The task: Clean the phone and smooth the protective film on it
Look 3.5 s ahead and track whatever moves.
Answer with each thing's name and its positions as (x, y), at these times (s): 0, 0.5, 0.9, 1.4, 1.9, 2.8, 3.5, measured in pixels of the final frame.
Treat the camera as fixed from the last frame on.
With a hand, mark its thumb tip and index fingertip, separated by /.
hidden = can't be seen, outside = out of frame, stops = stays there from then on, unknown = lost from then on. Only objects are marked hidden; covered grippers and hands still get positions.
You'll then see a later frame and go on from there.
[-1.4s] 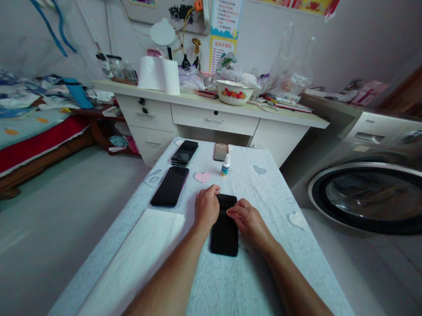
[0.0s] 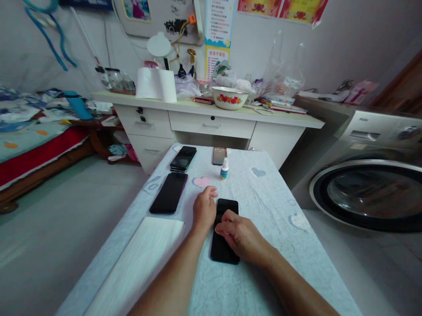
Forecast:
small orange scraper: (217, 230) (230, 211) (234, 210) (231, 237) (229, 224) (235, 209) hidden
left hand: (210, 199)/(216, 191) (208, 198)/(214, 190) (209, 199)/(215, 192) (212, 200)/(219, 193) (213, 201)/(220, 194) (213, 204)/(218, 196) (218, 267)/(222, 224)
right hand: (224, 231)/(218, 236) (234, 212)/(228, 212) (237, 210)/(233, 210) (237, 238)/(232, 243) (234, 225)/(228, 227) (238, 208)/(234, 208) (222, 201)/(220, 202)

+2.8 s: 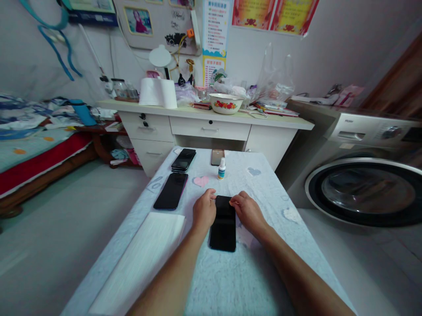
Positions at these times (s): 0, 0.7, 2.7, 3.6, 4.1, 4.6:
small orange scraper: (231, 204) hidden (220, 201) (221, 202) (222, 202) (225, 200)
left hand: (211, 200)/(216, 192) (216, 252)/(219, 216) unknown
right hand: (234, 202)/(231, 203) (220, 197)/(218, 198) (222, 201)/(219, 203) (223, 202)/(221, 204) (224, 202)/(221, 203) (227, 200)/(223, 202)

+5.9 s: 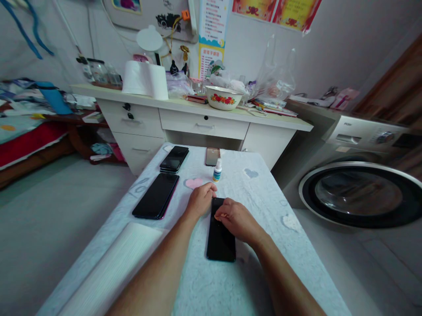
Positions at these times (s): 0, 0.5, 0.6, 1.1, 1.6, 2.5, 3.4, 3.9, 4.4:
small orange scraper: (217, 217) (213, 202) (213, 201) (209, 228) (209, 222) (216, 200) (228, 204) (222, 212) (222, 203)
right hand: (222, 217)/(217, 221) (217, 204)/(213, 207) (216, 200)/(213, 203) (212, 227)/(209, 234) (213, 221)/(210, 227) (219, 199)/(214, 202) (230, 203)/(225, 206) (228, 211)/(221, 214) (224, 204)/(219, 205)

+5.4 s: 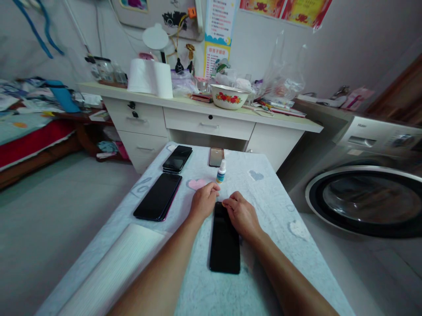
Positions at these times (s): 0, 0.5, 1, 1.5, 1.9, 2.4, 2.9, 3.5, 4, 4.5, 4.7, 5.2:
small orange scraper: (224, 205) (217, 203) (233, 205) (236, 223) (237, 243) (236, 209) (228, 234) (229, 218) (220, 232) (219, 236) (222, 218) (221, 209)
right hand: (227, 204)/(222, 206) (220, 203)/(217, 206) (235, 204)/(230, 206) (240, 223)/(235, 226) (243, 240)/(238, 246) (237, 208)/(235, 209) (232, 234)/(228, 238) (231, 217)/(226, 219) (224, 232)/(219, 237) (224, 235)/(218, 239) (225, 218)/(220, 220) (224, 209)/(219, 211)

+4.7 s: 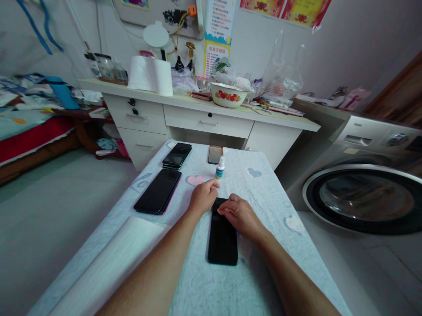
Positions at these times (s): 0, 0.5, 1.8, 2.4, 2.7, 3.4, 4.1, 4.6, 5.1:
small orange scraper: (220, 212) (219, 203) (214, 199) (230, 199) (231, 200) (232, 200) (230, 202) (232, 217) (232, 203)
left hand: (213, 191)/(219, 188) (212, 189)/(218, 186) (209, 185)/(215, 181) (211, 186)/(217, 182) (213, 188)/(218, 187) (214, 192)/(219, 191) (215, 190)/(220, 191) (215, 190)/(220, 190) (215, 194)/(215, 199)
right hand: (223, 211)/(218, 213) (222, 203)/(217, 205) (216, 198)/(211, 200) (231, 198)/(228, 200) (233, 200)/(229, 202) (234, 200)/(229, 201) (232, 202)/(228, 203) (236, 214)/(231, 218) (235, 202)/(231, 204)

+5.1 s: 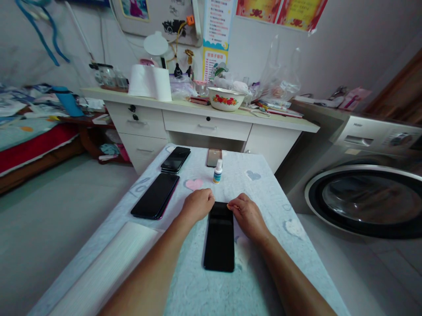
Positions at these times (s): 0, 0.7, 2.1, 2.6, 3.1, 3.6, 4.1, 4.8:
black smartphone: (220, 236) (223, 236) (218, 216) stops
small orange scraper: (229, 207) (231, 207) (220, 224) (207, 236) (234, 204) (212, 222) (206, 230) (217, 224)
left hand: (212, 198)/(212, 203) (212, 276)/(213, 235) (189, 220)/(200, 209) (190, 216)/(201, 206) (193, 216)/(203, 206) (194, 210)/(201, 203) (185, 213)/(195, 210) (195, 222)/(201, 214)
right hand: (232, 206)/(228, 208) (233, 207)/(229, 208) (224, 225)/(219, 227) (216, 237)/(207, 239) (236, 204)/(232, 205) (216, 223)/(211, 225) (212, 231)/(206, 234) (222, 224)/(215, 226)

